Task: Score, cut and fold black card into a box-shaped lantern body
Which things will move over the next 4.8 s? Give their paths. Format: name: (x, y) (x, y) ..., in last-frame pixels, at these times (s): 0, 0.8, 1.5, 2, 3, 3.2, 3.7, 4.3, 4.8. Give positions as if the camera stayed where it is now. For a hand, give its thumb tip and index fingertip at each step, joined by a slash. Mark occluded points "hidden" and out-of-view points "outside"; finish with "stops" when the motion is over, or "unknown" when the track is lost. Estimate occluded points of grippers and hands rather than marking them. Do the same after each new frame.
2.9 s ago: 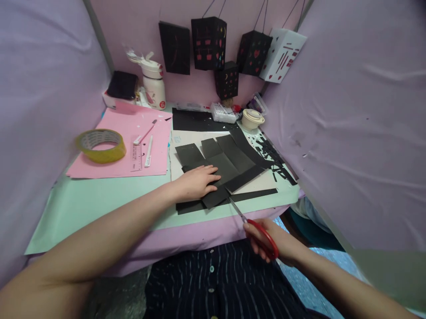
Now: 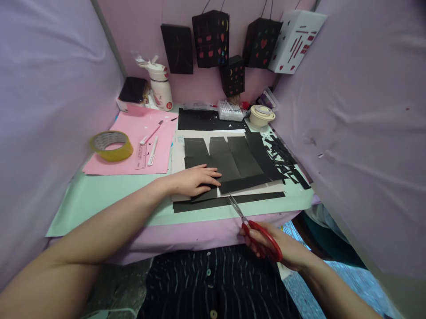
red-handled scissors: (252, 228) (243, 212) (242, 214) (242, 213) (241, 212) (241, 212) (241, 212) (259, 226) (221, 200)
left hand: (209, 187)/(221, 188) (208, 190)/(221, 187) (209, 190)/(224, 179) (210, 190)/(223, 179) unknown
right hand: (248, 229)/(244, 236) (236, 210)/(238, 223) (234, 212)/(236, 225) (234, 211)/(237, 226) (235, 200)/(233, 222) (236, 200)/(234, 222) (234, 205)/(236, 224) (247, 232)/(258, 234) (223, 202)/(221, 198)

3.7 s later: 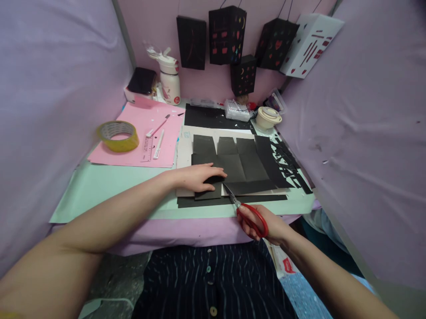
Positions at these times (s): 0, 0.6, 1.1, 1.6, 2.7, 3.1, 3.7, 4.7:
red-handled scissors: (245, 212) (263, 227) (225, 198) (222, 202) (321, 160) (312, 175) (266, 227) (258, 216)
scored black card with flaps: (234, 164) (235, 165) (234, 164) (234, 165) (233, 165) (232, 163) (227, 168) (224, 167)
left hand: (215, 189)/(229, 178) (215, 189)/(228, 178) (214, 190)/(229, 178) (214, 190)/(228, 178) (224, 204)/(231, 188) (227, 212)/(233, 188) (230, 224)/(239, 192) (231, 226)/(239, 192)
right hand: (239, 204)/(239, 222) (251, 231)/(261, 234) (228, 200)/(225, 196) (227, 204)/(223, 203) (310, 164)/(319, 162) (300, 174)/(305, 176) (259, 223)/(254, 232) (249, 205)/(250, 223)

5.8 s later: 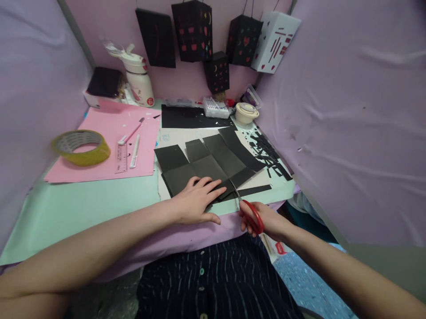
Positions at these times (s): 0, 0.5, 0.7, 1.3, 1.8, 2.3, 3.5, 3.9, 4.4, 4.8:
red-handled scissors: (246, 209) (247, 207) (248, 205) (260, 197) (237, 197) (259, 201) (270, 198) (261, 219) (254, 209) (253, 207)
right hand: (237, 199)/(239, 217) (236, 197)/(241, 216) (236, 196)/(243, 217) (257, 203)/(257, 197) (240, 196)/(235, 195) (256, 202)/(249, 196) (261, 208)/(264, 206) (256, 221)/(255, 230) (248, 203)/(247, 219) (246, 201)/(246, 217)

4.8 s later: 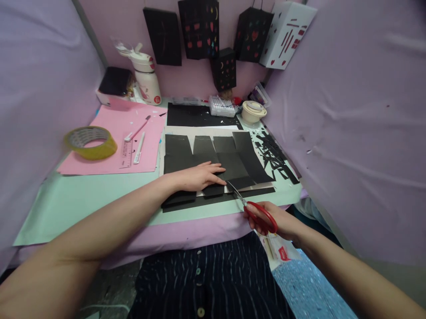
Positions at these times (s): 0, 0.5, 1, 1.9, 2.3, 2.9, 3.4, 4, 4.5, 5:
red-handled scissors: (252, 210) (252, 210) (252, 209) (251, 209) (248, 210) (250, 206) (260, 220) (227, 192) (245, 201) (299, 139)
left hand: (212, 181)/(225, 185) (213, 181)/(225, 185) (213, 181)/(225, 182) (214, 181)/(226, 176) stops
right hand: (245, 203)/(245, 219) (245, 202)/(244, 219) (245, 202)/(245, 218) (245, 201)/(246, 219) (243, 201)/(244, 218) (243, 198)/(246, 216) (256, 223)/(266, 234) (228, 193)/(228, 191) (249, 201)/(246, 200) (296, 146)/(301, 140)

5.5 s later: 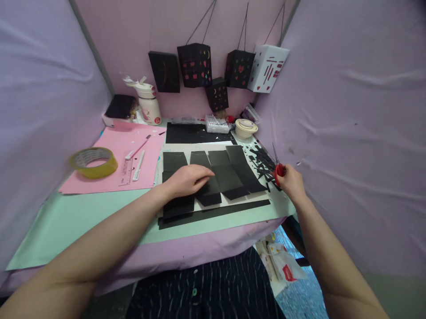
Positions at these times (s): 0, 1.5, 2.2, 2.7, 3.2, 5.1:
red-handled scissors: (278, 169) (271, 171) (268, 171) (273, 175) stops
scored black card with flaps: (210, 180) (212, 180) (213, 180) (213, 177) (212, 182) (211, 154)
left hand: (208, 178)/(215, 178) (163, 149)/(164, 147) (171, 160)/(167, 155) (174, 154)/(169, 153) (174, 166)/(170, 156) unknown
right hand: (272, 173)/(278, 170) (271, 172)/(276, 172) (267, 171)/(270, 170) (251, 176)/(256, 176) (251, 178)/(256, 176) (243, 161)/(240, 150)

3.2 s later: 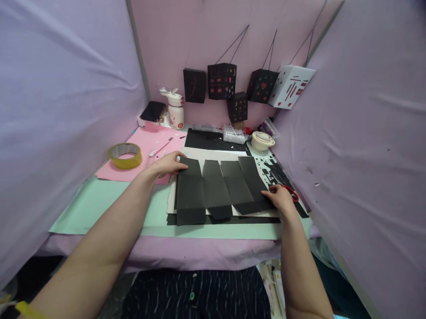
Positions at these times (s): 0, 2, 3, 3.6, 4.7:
scored black card with flaps: (222, 189) (225, 161) (216, 157) (223, 154) (227, 159)
right hand: (262, 191)/(268, 189) (255, 172)/(254, 161) (234, 187)/(238, 161) (217, 172)/(242, 154) (227, 174)/(259, 156)

